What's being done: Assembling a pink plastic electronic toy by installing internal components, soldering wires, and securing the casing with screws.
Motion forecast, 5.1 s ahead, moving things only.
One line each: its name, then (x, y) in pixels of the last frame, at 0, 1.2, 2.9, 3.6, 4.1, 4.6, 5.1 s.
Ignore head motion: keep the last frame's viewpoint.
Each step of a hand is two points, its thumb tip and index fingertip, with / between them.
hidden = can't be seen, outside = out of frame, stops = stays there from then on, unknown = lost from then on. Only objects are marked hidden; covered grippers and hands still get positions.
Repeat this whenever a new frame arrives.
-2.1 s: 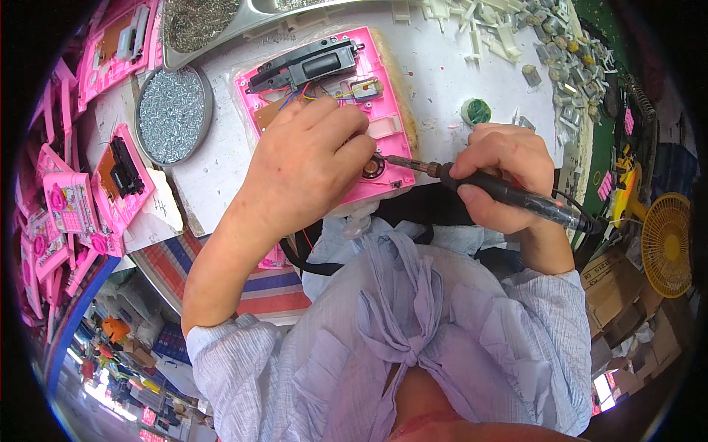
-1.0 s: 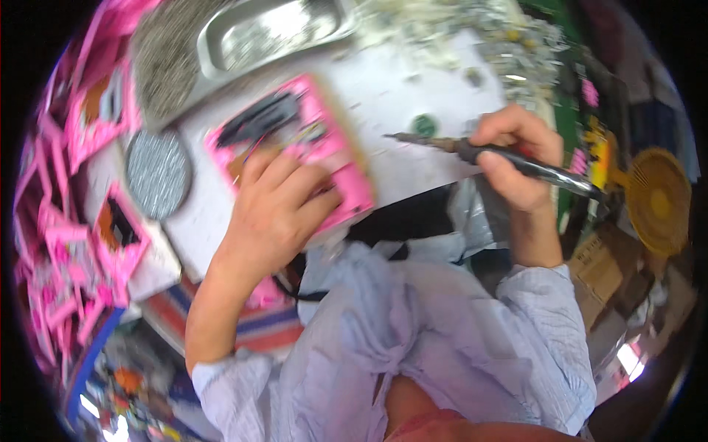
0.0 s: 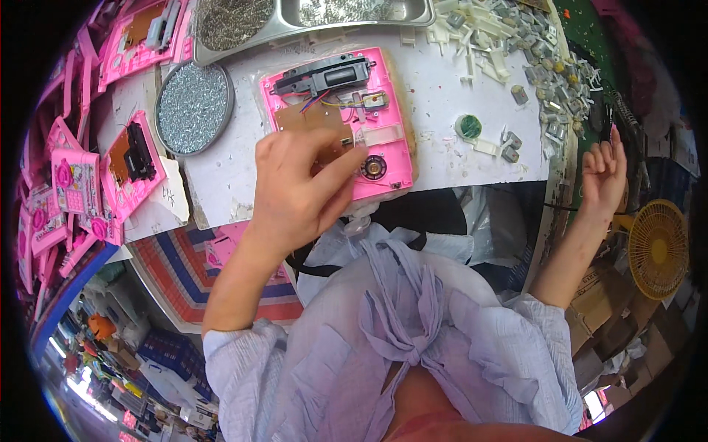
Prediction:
pink plastic back cover: hidden hidden hidden (590, 57) (308, 59) (351, 120) (346, 126)
left hand: (338, 183)/(358, 154) (355, 125)/(368, 101) (345, 123)/(324, 113) (349, 97)/(319, 22) (271, 105)/(254, 67) (335, 150)/(272, 82) (324, 161)/(271, 101)
right hand: (616, 143)/(611, 131) (394, 101)/(406, 103) outside (667, 143)/(671, 116) (402, 116)/(412, 32) (415, 150)/(414, 105) (408, 155)/(396, 112)

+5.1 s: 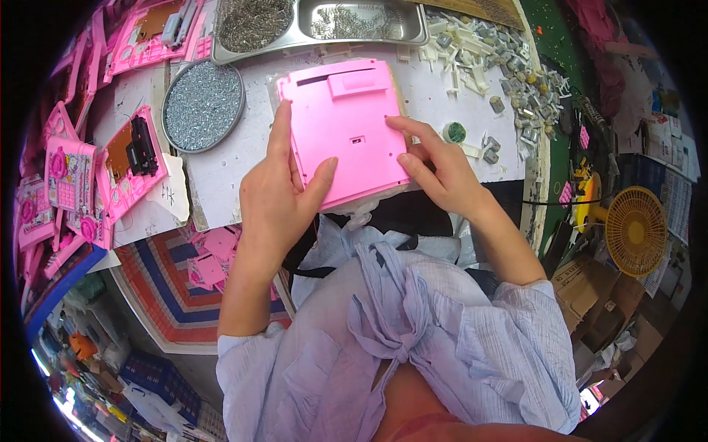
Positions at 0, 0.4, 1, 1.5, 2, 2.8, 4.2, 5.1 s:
grey electric screwdriver: outside outside outside outside outside (472, 81) (558, 163) outside
left hand: (329, 162)/(283, 105) (313, 179)/(281, 140) (331, 218)/(326, 214) (210, 109)/(202, 111) (223, 102)/(222, 104) (290, 139)/(277, 128) (318, 158)/(315, 152) (178, 135)/(177, 138)
right hand: (404, 158)/(393, 119) (394, 154)/(373, 124) (335, 198)/(312, 187) (361, 171)/(327, 140) unknown

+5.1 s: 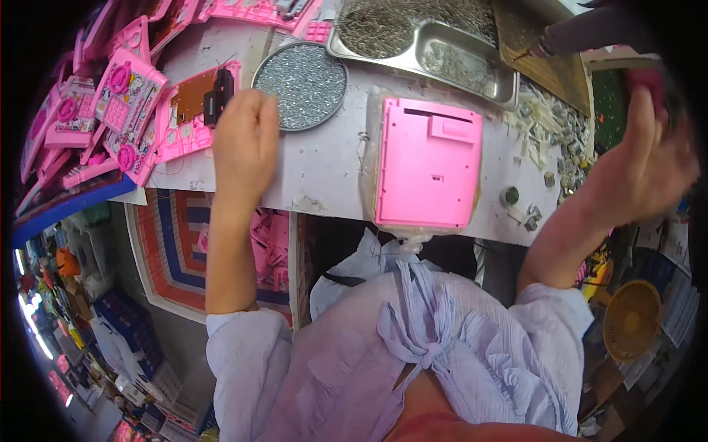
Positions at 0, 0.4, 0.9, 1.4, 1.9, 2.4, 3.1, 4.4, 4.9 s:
left hand: (274, 103)/(269, 106) (357, 148)/(352, 150) (385, 122)/(378, 116) (412, 152)/(401, 140) (451, 228)/(447, 234) (443, 161)/(448, 156) (456, 165)/(462, 161) (288, 92)/(281, 90) (447, 204)/(458, 198)

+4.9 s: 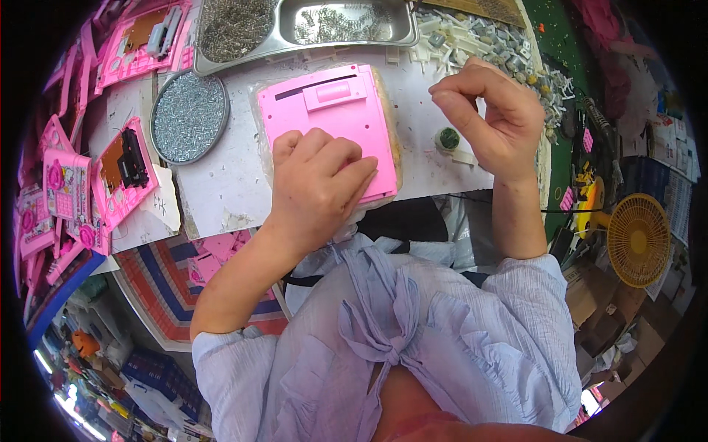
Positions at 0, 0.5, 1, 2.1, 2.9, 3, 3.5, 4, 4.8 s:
grey electric screwdriver: hidden hidden hidden (513, 250) (482, 128) (528, 95) (468, 20) (488, 85) outside
left hand: (366, 175)/(373, 165) (262, 129)/(252, 116) (173, 114)/(167, 119) (334, 168)/(337, 158) (334, 179)/(335, 172) (335, 181)/(335, 175) (344, 176)/(334, 178) (325, 167)/(319, 158) (332, 181)/(312, 191)

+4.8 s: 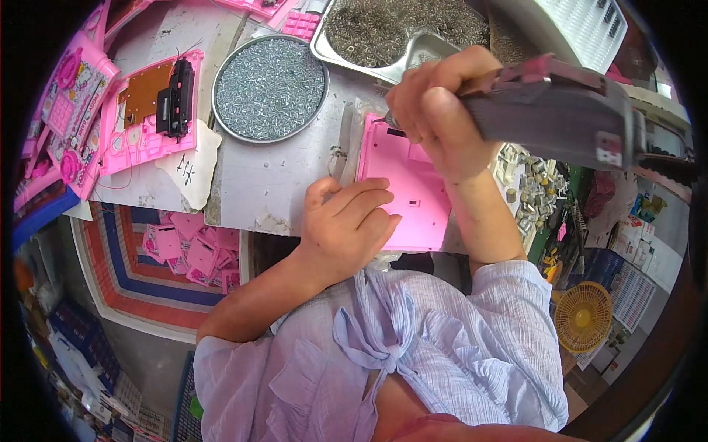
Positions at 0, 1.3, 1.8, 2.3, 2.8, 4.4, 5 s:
grey electric screwdriver: (525, 113) (528, 121) (582, 195) (555, 238) (565, 199) (516, 288) (589, 247)
left hand: (392, 221)/(377, 225) (389, 218)/(380, 224) (382, 216)/(379, 211) (368, 220)/(370, 209) (291, 105)/(276, 85) (357, 256)/(377, 221) (392, 228)/(419, 206)
right hand: (420, 95)/(434, 92) (406, 91)/(426, 98) (567, 213)/(555, 165) (527, 312)/(504, 253) (551, 246)/(522, 213) (408, 337)/(418, 296) (577, 256)/(573, 235)

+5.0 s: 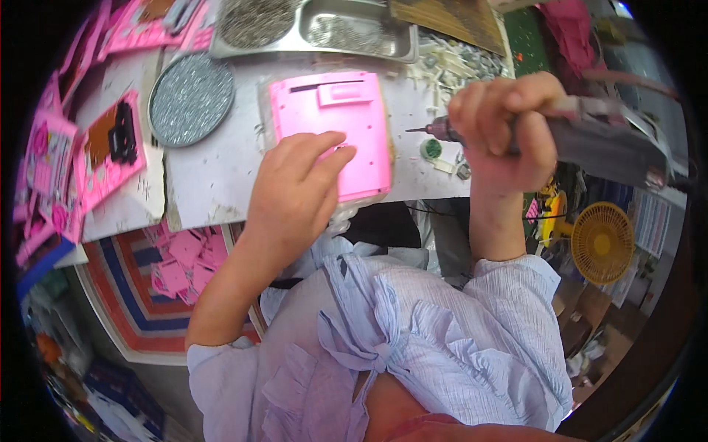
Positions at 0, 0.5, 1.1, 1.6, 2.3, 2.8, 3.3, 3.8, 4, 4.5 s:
pink toy casing with circuit board and speaker: hidden hidden (333, 144) (199, 275) hidden hidden hidden hidden hidden hidden
pink plastic back cover: (332, 130) (332, 130) (334, 139) (198, 272) hidden hidden hidden hidden hidden hidden
grey electric screwdriver: (564, 138) (507, 105) (576, 134) (532, 80) hidden hidden (479, 20) stops
pink toy casing with brown circuit board: (111, 148) (111, 148) (111, 148) (111, 148) (235, 140) (335, 140) (326, 138) stops
left hand: (329, 183)/(345, 150) (346, 165)/(357, 144) (321, 107)/(312, 78) (172, 281)/(156, 285) (224, 246)/(205, 247) (322, 225)/(320, 207) (351, 213)/(353, 172) (303, 223)/(299, 218) (307, 247)/(299, 252) (298, 223)/(293, 214)
right hand: (524, 123)/(503, 99) (434, 90)/(443, 96) (591, 146)/(574, 109) (551, 81)/(523, 35) (270, 224)/(232, 182) (375, 116)/(382, 132) (381, 177)/(397, 172) (334, 213)/(323, 182) (315, 227)/(301, 200) (397, 106)/(398, 95)

